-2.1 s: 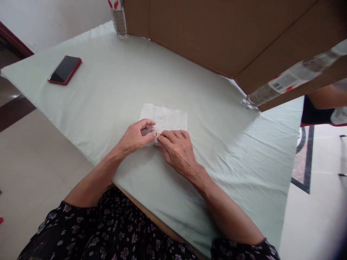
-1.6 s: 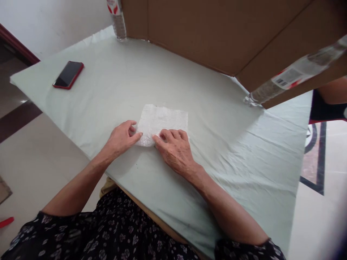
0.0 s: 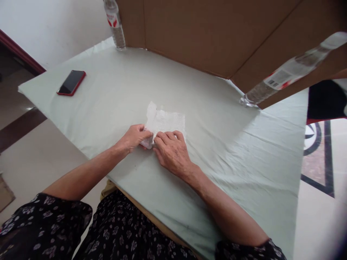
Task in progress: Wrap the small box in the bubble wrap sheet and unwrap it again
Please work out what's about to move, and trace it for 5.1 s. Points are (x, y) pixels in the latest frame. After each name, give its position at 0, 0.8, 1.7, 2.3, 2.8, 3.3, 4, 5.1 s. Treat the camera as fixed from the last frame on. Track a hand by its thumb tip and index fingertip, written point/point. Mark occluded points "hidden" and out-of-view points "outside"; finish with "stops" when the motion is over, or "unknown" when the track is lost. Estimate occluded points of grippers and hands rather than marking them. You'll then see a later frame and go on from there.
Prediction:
bubble wrap sheet: (164, 124) (169, 129) (168, 129) (163, 127) (160, 123) (161, 125) (162, 127) (160, 148)
small cream box with red print: hidden (162, 140) (165, 142) hidden hidden (164, 142) (163, 142) (159, 150)
left hand: (153, 135)/(150, 134) (156, 139)/(159, 138) (157, 140)/(160, 140) (157, 142)/(161, 141) (160, 140)/(160, 126) (159, 140)/(165, 135) (160, 140)/(163, 138) (150, 151)/(160, 139)
right hand: (156, 146)/(155, 143) (179, 139)/(175, 139) (173, 138)/(183, 123) (163, 134)/(173, 120) (165, 142)/(161, 123) (173, 132)/(171, 118) (160, 116)/(163, 118) (163, 154)/(156, 144)

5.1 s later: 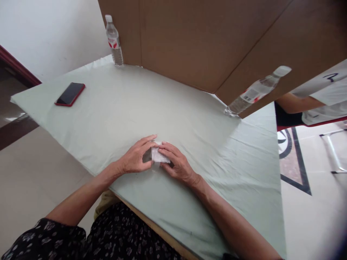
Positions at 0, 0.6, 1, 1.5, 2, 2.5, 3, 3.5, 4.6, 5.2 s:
bubble wrap sheet: (159, 155) (160, 143) (157, 138) (157, 139) (157, 141) (157, 142) (156, 146) (159, 146) (160, 144) (158, 145)
small cream box with red print: (159, 157) (160, 147) (157, 145) (157, 146) (157, 149) (158, 149) (156, 146) stops
left hand: (150, 158)/(159, 146) (156, 138)/(151, 145) (156, 144)/(154, 128) (157, 143)/(152, 127) (156, 145)/(153, 128) (157, 146)/(155, 128) (156, 141)/(159, 138) (156, 142)/(159, 139) (153, 151)/(157, 127) (144, 138)/(146, 122)
right hand: (162, 161)/(156, 151) (159, 148)/(160, 133) (157, 142)/(162, 129) (158, 142)/(162, 129) (162, 138)/(163, 130) (157, 126)/(158, 122) (160, 139)/(157, 139) (162, 150)/(163, 132) (161, 151)/(164, 129) (176, 137)/(175, 127)

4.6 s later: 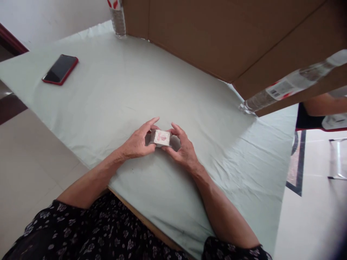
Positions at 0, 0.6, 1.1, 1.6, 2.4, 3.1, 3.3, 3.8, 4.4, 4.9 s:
small cream box with red print: (162, 138) (159, 139) (159, 139) (159, 139) (159, 139) (160, 138) (161, 138) (160, 139) (160, 140) (161, 145)
left hand: (153, 145)/(160, 119) (144, 130)/(147, 112) (138, 135)/(134, 121) (131, 154)/(127, 138) (120, 178)/(119, 163) (158, 147)/(156, 120) (155, 145)/(158, 120) (154, 146)/(161, 122) (154, 147)/(163, 123) (158, 149)/(162, 120)
right hand: (162, 146)/(168, 123) (181, 133)/(181, 121) (181, 136)/(179, 125) (157, 187)/(155, 168) (143, 227)/(134, 227) (137, 238)/(131, 232) (139, 236)/(130, 228) (165, 142)/(162, 139) (166, 135)/(165, 139) (172, 123)/(170, 125)

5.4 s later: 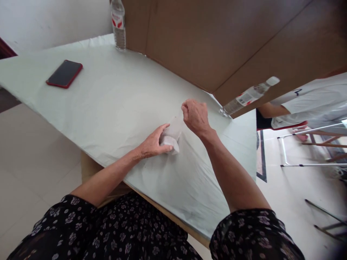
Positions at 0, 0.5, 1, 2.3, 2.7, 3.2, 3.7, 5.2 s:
bubble wrap sheet: (172, 136) (170, 136) (178, 134) (180, 142) (178, 145) (183, 146) (179, 145) (200, 192)
small cream box with red print: (170, 144) (168, 147) (169, 143) (172, 142) (200, 140) (216, 153) (216, 153) (203, 147)
left hand: (172, 148)/(170, 125) (170, 135)/(170, 127) (162, 136)/(161, 134) (162, 146)/(166, 135) (164, 160)/(168, 132) (164, 158)/(169, 132) (164, 154)/(164, 131) (161, 165)/(163, 159)
right hand: (184, 106)/(181, 109) (174, 125)/(179, 126) (186, 130)/(185, 134) (179, 149)/(176, 142) (196, 145)/(202, 134) (186, 153)/(190, 140) (172, 156)/(178, 141) (199, 150)/(202, 139)

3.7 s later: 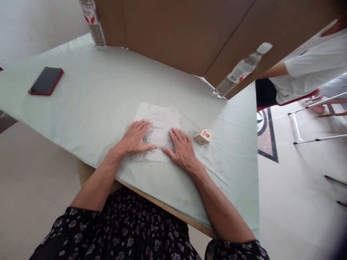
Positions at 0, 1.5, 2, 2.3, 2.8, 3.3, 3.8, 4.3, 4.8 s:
bubble wrap sheet: (157, 133) (164, 175) (164, 175) (164, 175) (164, 177) (169, 165) (171, 154) (171, 156) (167, 161)
small cream box with red print: (203, 137) (191, 133) (160, 143) (159, 143) (159, 142) (160, 146) (160, 145) (160, 147) (159, 149)
left hand: (154, 146)/(152, 123) (151, 158)/(154, 151) (151, 169)/(154, 162) (148, 172)/(152, 162) (143, 166)/(147, 165) (148, 151)/(147, 153) (152, 146)/(152, 138) (157, 142)/(153, 143) (156, 144)/(151, 145)
right hand: (162, 147)/(169, 132) (186, 137)/(189, 125) (160, 147)/(156, 134) (160, 147)/(158, 132) (163, 149)/(162, 130) (164, 152)/(164, 134) (169, 141)/(171, 143) (167, 143)/(170, 143) (170, 142)/(166, 140)

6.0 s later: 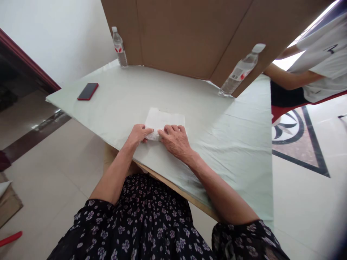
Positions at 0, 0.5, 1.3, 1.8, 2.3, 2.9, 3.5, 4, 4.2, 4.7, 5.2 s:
bubble wrap sheet: (164, 123) (166, 123) (171, 123) (172, 127) (170, 126) stops
left hand: (153, 130)/(150, 132) (154, 130)/(151, 130) (161, 132)/(165, 131) (165, 133)/(166, 129) (166, 134)/(167, 132) (167, 135)/(168, 134) (164, 135)/(166, 128) (165, 135)/(168, 131) (165, 135)/(167, 133) (165, 135)/(169, 133) (164, 135)/(169, 129)
right hand: (163, 136)/(160, 134) (164, 135)/(160, 134) (169, 137)/(163, 136) (182, 135)/(185, 131) (177, 133)/(182, 119) (169, 130)/(173, 120) (171, 138)/(168, 122) (176, 137)/(176, 123) (178, 134)/(179, 121) (174, 142)/(174, 135) (175, 135)/(170, 134)

